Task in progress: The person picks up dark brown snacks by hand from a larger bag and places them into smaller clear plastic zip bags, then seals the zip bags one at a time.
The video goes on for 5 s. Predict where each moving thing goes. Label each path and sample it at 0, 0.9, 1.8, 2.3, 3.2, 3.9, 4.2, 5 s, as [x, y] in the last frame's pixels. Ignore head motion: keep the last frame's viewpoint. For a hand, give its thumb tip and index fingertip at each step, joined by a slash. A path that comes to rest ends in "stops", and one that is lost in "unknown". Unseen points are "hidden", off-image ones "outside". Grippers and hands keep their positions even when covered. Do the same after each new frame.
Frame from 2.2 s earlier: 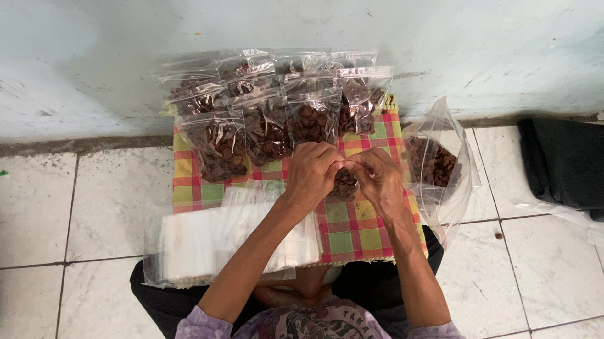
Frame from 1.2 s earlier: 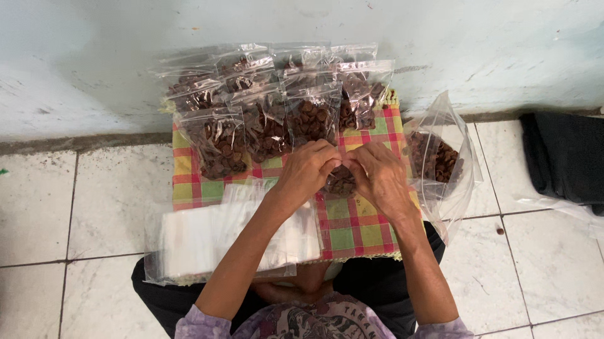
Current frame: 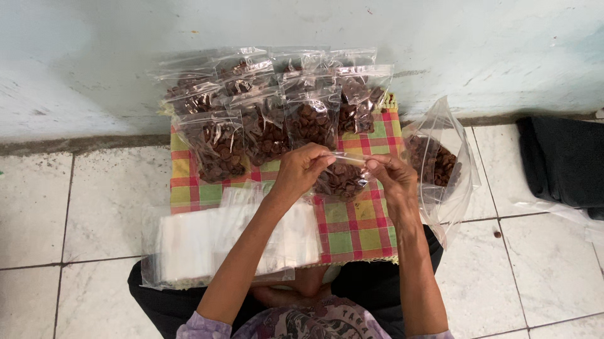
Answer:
small clear zip bag filled with brown snacks: [342, 177] [338, 154] [365, 139] [361, 121] stops
small empty clear zip bag: hidden hidden hidden hidden hidden [311, 186] [359, 185] [358, 187]
left hand: [332, 155]/[333, 155] [331, 169]/[321, 153] [313, 180]/[313, 159] [311, 179]/[313, 161] [293, 188]/[299, 174] [316, 178]/[322, 161] [326, 180]/[327, 172] [324, 181]/[328, 175]
right hand: [368, 163]/[368, 156] [343, 180]/[343, 169] [364, 163]/[374, 157] [369, 146]/[385, 129] [317, 232]/[325, 195] [322, 221]/[337, 183] [331, 197]/[342, 177] [336, 185]/[340, 174]

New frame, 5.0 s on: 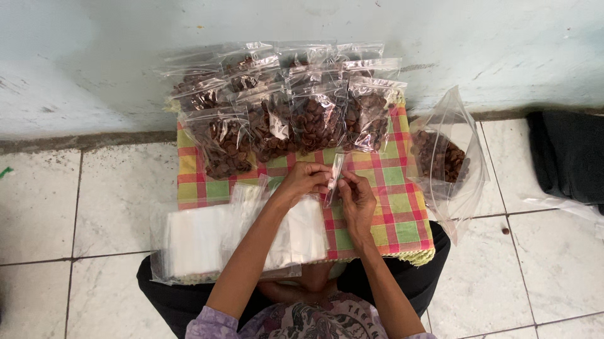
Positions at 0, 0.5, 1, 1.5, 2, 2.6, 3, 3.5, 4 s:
right hand: [342, 182]/[346, 170] [329, 186]/[341, 172] [342, 179]/[340, 177] [336, 181]/[339, 178] [343, 181]/[340, 177] [330, 187]/[337, 178] [328, 185]/[335, 178] [341, 181]/[339, 177] [336, 183]/[339, 178]

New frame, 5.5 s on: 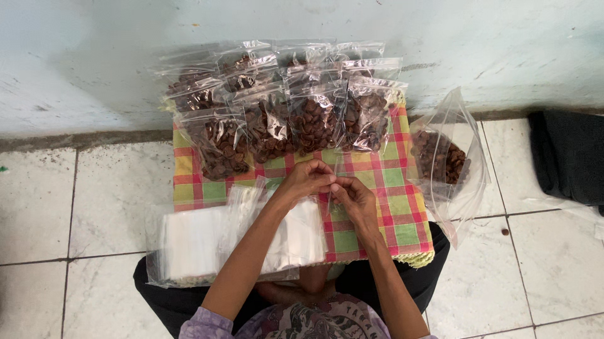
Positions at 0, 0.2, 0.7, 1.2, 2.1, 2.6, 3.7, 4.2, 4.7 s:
small empty clear zip bag: [364, 183] [364, 183] [363, 183] [367, 186] [354, 175] [358, 171] [359, 156] [354, 154] [354, 158]
left hand: [336, 179]/[334, 174] [336, 179]/[333, 173] [330, 177]/[332, 166] [328, 188]/[339, 180] [331, 183]/[330, 190] [333, 185]/[331, 189] [334, 188]/[327, 195] [332, 182]/[342, 170] [333, 182]/[342, 176]
right hand: [333, 186]/[335, 181] [336, 185]/[335, 180] [336, 184]/[333, 183] [334, 188]/[335, 190] [333, 188]/[336, 183] [334, 190]/[338, 191] [346, 183]/[344, 186] [336, 189]/[335, 180] [345, 184]/[346, 174]

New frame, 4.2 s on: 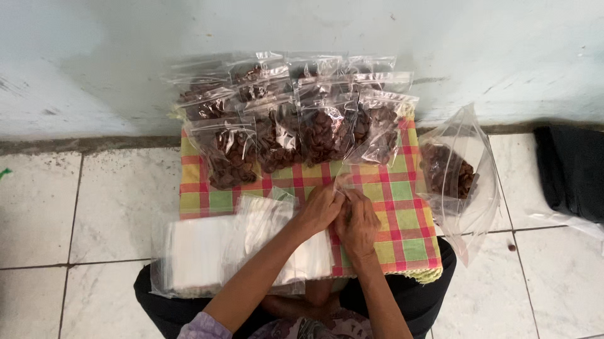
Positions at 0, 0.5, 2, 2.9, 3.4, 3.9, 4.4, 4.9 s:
small empty clear zip bag: [364, 167] [364, 170] [361, 167] [368, 196] [352, 211] [351, 209] [346, 206] [347, 203]
left hand: [341, 194]/[351, 182] [341, 194]/[350, 187] [352, 196]/[353, 166] [355, 234]/[353, 225] [361, 210]/[338, 174] [354, 184]/[353, 174] [350, 185]/[356, 189] [336, 175]/[337, 179]
right hand: [345, 201]/[344, 193] [354, 196]/[356, 186] [335, 235]/[346, 205] [370, 204]/[367, 168] [325, 259]/[345, 199] [315, 248]/[334, 196] [310, 247]/[330, 201] [356, 235]/[350, 229]

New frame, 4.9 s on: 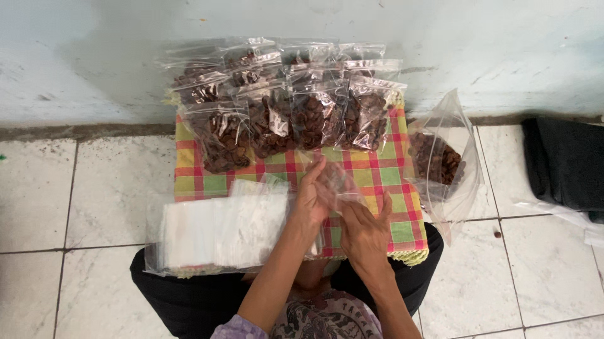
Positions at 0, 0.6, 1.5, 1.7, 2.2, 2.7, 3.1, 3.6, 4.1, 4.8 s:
small empty clear zip bag: [335, 184] [360, 173] [357, 179] [354, 178] [341, 179] [337, 180] [339, 178] [343, 181] [339, 163] [338, 163]
large clear plastic bag of brown snacks: [440, 162] [440, 162] [440, 162] [440, 162] [440, 162] [440, 162] [440, 162] [440, 162] [440, 162] [430, 149]
left hand: [325, 157]/[326, 161] [351, 200]/[304, 138] [348, 193]/[330, 150] [340, 185]/[326, 147] [354, 204]/[325, 152] [350, 206]/[322, 149] [345, 200]/[322, 150] [352, 192]/[333, 137] [347, 174]/[323, 129] [347, 172]/[322, 128]
right hand: [343, 213]/[337, 208] [368, 193]/[368, 181] [367, 178]/[365, 168] [366, 176]/[362, 167] [353, 169]/[351, 162] [343, 176]/[342, 170] [352, 171]/[350, 167] [345, 175]/[342, 168] [403, 152]/[449, 132] [371, 128]/[383, 120]

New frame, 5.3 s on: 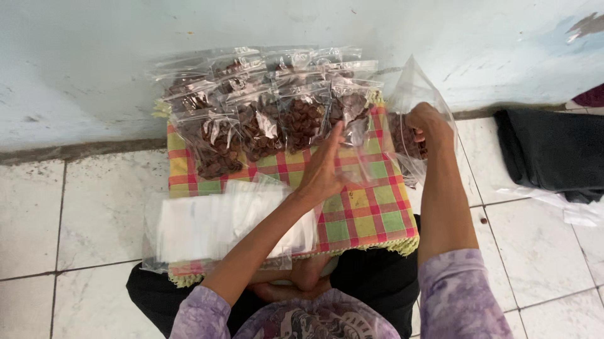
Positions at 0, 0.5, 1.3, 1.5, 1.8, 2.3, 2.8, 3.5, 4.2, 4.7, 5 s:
small empty clear zip bag: [353, 156] [343, 151] [340, 138] [343, 142] [346, 145] [349, 147] [348, 147] [350, 146] [346, 150] [346, 143] [349, 148]
left hand: [361, 172]/[337, 123] [340, 161]/[330, 117] [345, 148]/[321, 112] [348, 151]/[326, 114] [349, 157]/[331, 116] [344, 160]/[338, 120] [345, 159]/[338, 120] [351, 164]/[340, 122] [350, 160]/[340, 130] [347, 157]/[341, 125] [346, 164]/[346, 120]
right hand: [406, 120]/[413, 118] [389, 119]/[404, 122] [396, 129]/[402, 127] [405, 123]/[408, 122] [417, 121]/[415, 123] [420, 121]/[418, 122] [427, 123]/[418, 121] [407, 125]/[410, 122] [395, 126]/[392, 121] [364, 147]/[360, 125] [358, 154]/[354, 147]

